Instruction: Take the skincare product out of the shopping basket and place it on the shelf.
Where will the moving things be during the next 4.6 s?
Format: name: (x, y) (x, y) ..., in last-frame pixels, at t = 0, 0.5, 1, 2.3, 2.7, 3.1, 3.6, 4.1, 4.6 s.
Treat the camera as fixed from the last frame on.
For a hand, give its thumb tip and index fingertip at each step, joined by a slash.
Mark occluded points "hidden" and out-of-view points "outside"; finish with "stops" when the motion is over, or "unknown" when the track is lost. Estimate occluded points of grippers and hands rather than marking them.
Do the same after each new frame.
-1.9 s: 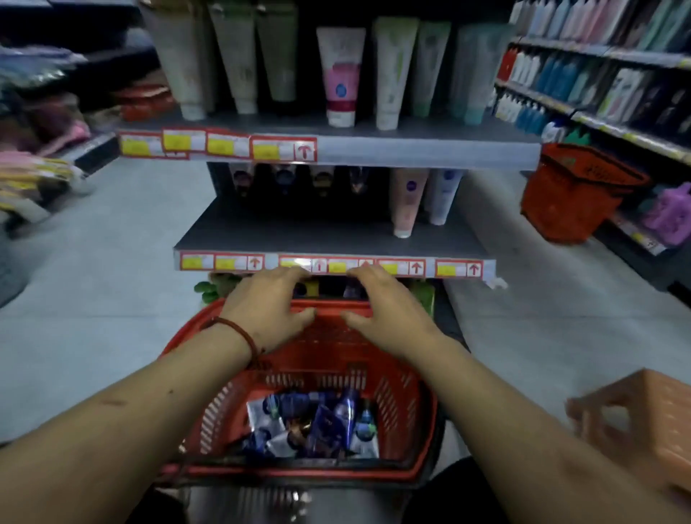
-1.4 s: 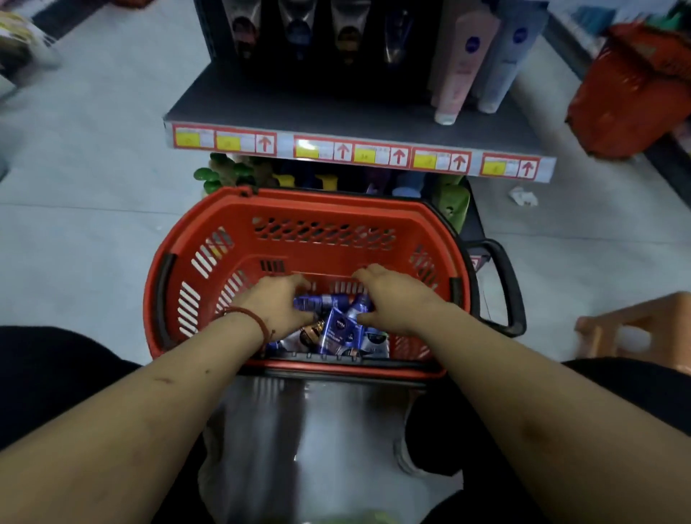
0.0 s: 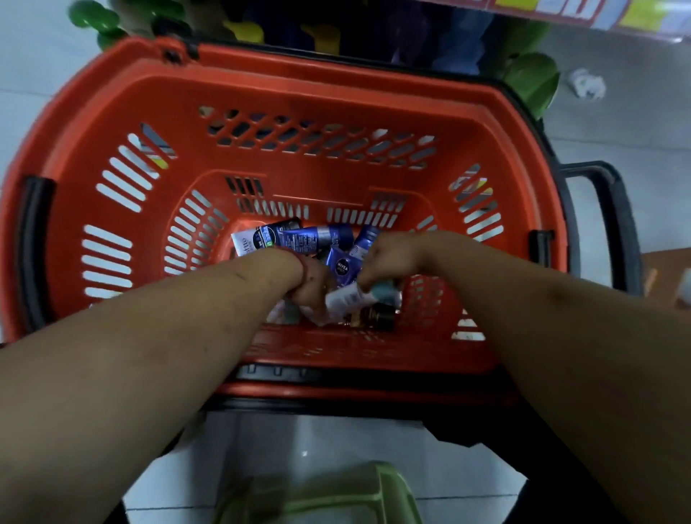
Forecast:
white and teal cleanser tube: (362, 297) (334, 89) outside outside hidden hidden hidden hidden hidden
left hand: (324, 324)/(326, 309) (276, 106)/(278, 113) outside unknown
right hand: (357, 289)/(371, 289) (436, 0)/(420, 33) outside unknown

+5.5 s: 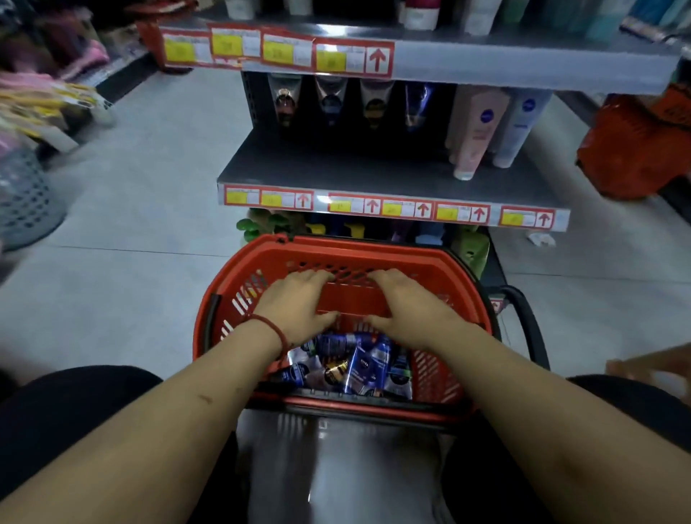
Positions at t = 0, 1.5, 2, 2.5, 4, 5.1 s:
white and teal cleanser tube: hidden (302, 398) (303, 399) (310, 372) (352, 184) (367, 175)
right hand: (364, 318)/(367, 273) (329, 400)/(323, 393) (331, 407)/(327, 399) (334, 371)/(329, 372) (406, 174)/(393, 163) (368, 198)/(365, 180)

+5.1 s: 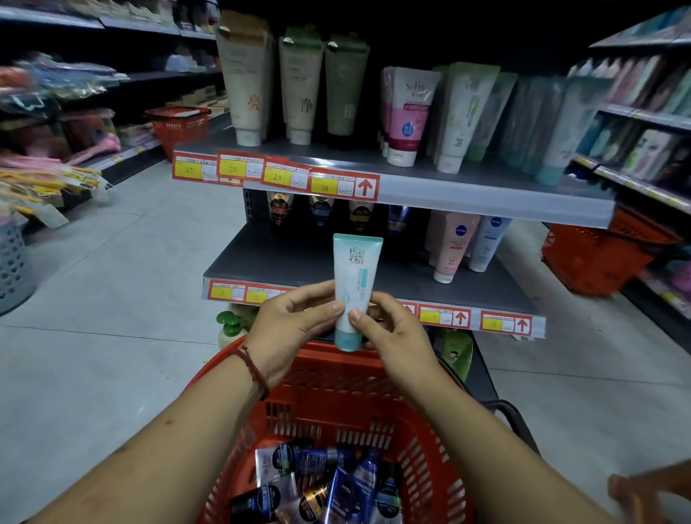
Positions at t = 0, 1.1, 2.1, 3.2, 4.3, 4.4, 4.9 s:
white and teal cleanser tube: (353, 290) (591, 124) (565, 136) (563, 136) (564, 150) stops
left hand: (342, 310)/(342, 286) (580, 160)/(594, 135) (564, 162)/(562, 153) (553, 173)/(552, 160) (482, 250)/(473, 204) (450, 283)/(440, 233) (324, 437)/(318, 389)
right hand: (353, 312)/(351, 293) (602, 146)/(600, 131) (567, 164)/(572, 153) (558, 178)/(566, 160) (514, 229)/(526, 188) (475, 260)/(488, 216) (360, 446)/(369, 392)

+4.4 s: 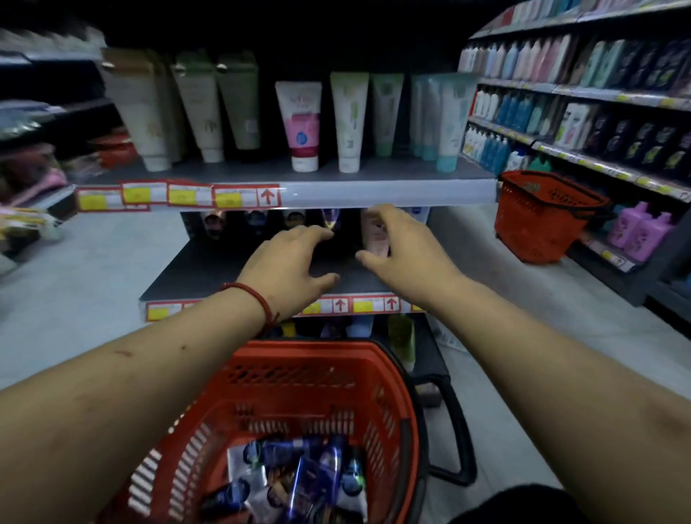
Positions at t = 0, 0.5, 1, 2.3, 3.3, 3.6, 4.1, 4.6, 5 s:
blue Nivea Men tube: (309, 488) (309, 488) (309, 488) (295, 456) (285, 289) (296, 252) (322, 234) (327, 226) (328, 225)
left hand: (340, 274)/(331, 230) (256, 433)/(251, 391) (252, 489)/(252, 463) (290, 459)/(285, 459) (278, 301)/(275, 290) (290, 270)/(287, 252) (320, 254)/(322, 239) (322, 256)/(327, 247) (321, 257)/(328, 251)
right hand: (358, 251)/(369, 209) (290, 436)/(299, 385) (310, 486)/(310, 453) (304, 460)/(306, 456) (296, 289)/(294, 281) (306, 249)/(308, 245) (336, 236)/(335, 234) (333, 246)/(339, 238) (329, 245)/(338, 245)

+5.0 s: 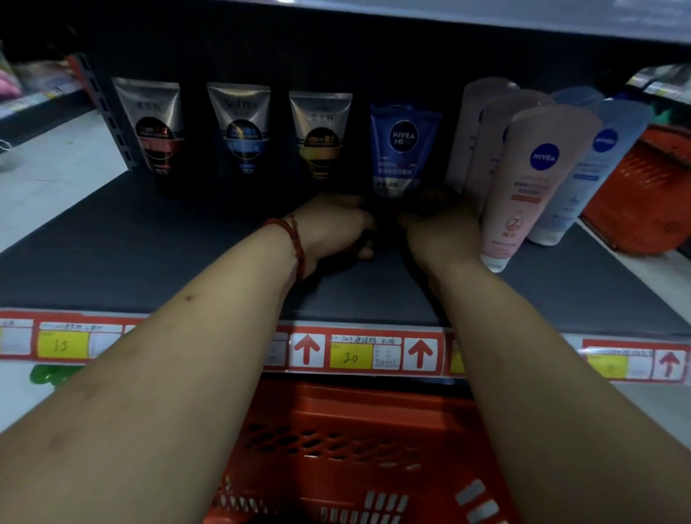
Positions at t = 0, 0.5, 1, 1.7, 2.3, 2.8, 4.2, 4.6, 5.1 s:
blue Nivea Men tube: (399, 157) (434, 119) stops
blue Nivea Men tube: outside outside outside outside outside outside (262, 338) (309, 279) (386, 208)
left hand: (371, 226)/(384, 215) (352, 242)/(360, 236) outside/(226, 311) outside outside outside (232, 423)/(255, 390) (286, 382)/(286, 329) (354, 279)/(360, 233)
right hand: (388, 202)/(403, 204) (385, 221)/(403, 214) (334, 505)/(361, 320) outside outside outside (310, 475)/(281, 438) (310, 342)/(332, 328) (389, 244)/(396, 230)

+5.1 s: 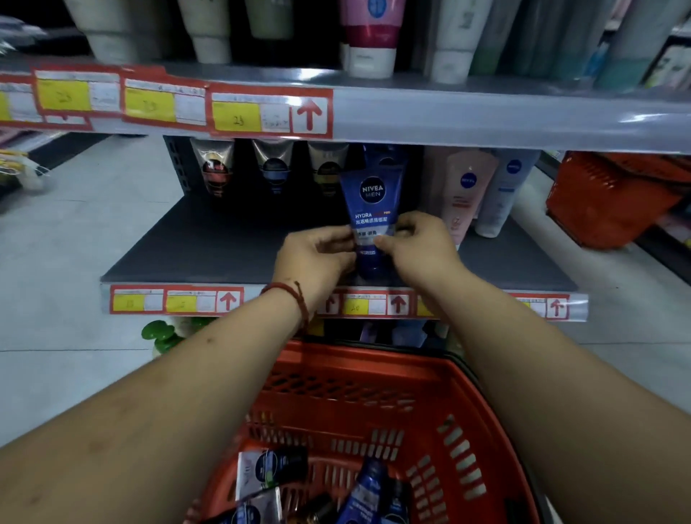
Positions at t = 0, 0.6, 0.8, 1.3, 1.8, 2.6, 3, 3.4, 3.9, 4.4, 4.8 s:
blue Nivea Men tube: (371, 216) (387, 205) (387, 204) (388, 203) (388, 203) (388, 203) (388, 203) hidden hidden hidden hidden
blue Nivea Men tube: (364, 495) (364, 495) (364, 495) (364, 495) (364, 495) (364, 495) (364, 495) (363, 503) (364, 523) (364, 521) (352, 480)
left hand: (355, 258)/(357, 231) (366, 246)/(369, 228) (366, 249)/(367, 229) (354, 252)/(349, 226) (317, 351)/(299, 273) outside/(301, 498) outside/(315, 488) outside/(337, 523) outside (347, 519)/(342, 506) (334, 499)/(332, 495)
right hand: (375, 237)/(378, 229) (391, 231)/(395, 223) (390, 230)/(396, 221) (388, 251)/(395, 231) (348, 348)/(367, 269) outside/(359, 485) outside/(380, 488) (381, 506)/(377, 474) (356, 496)/(369, 488) (349, 493)/(366, 494) (362, 449)/(375, 459)

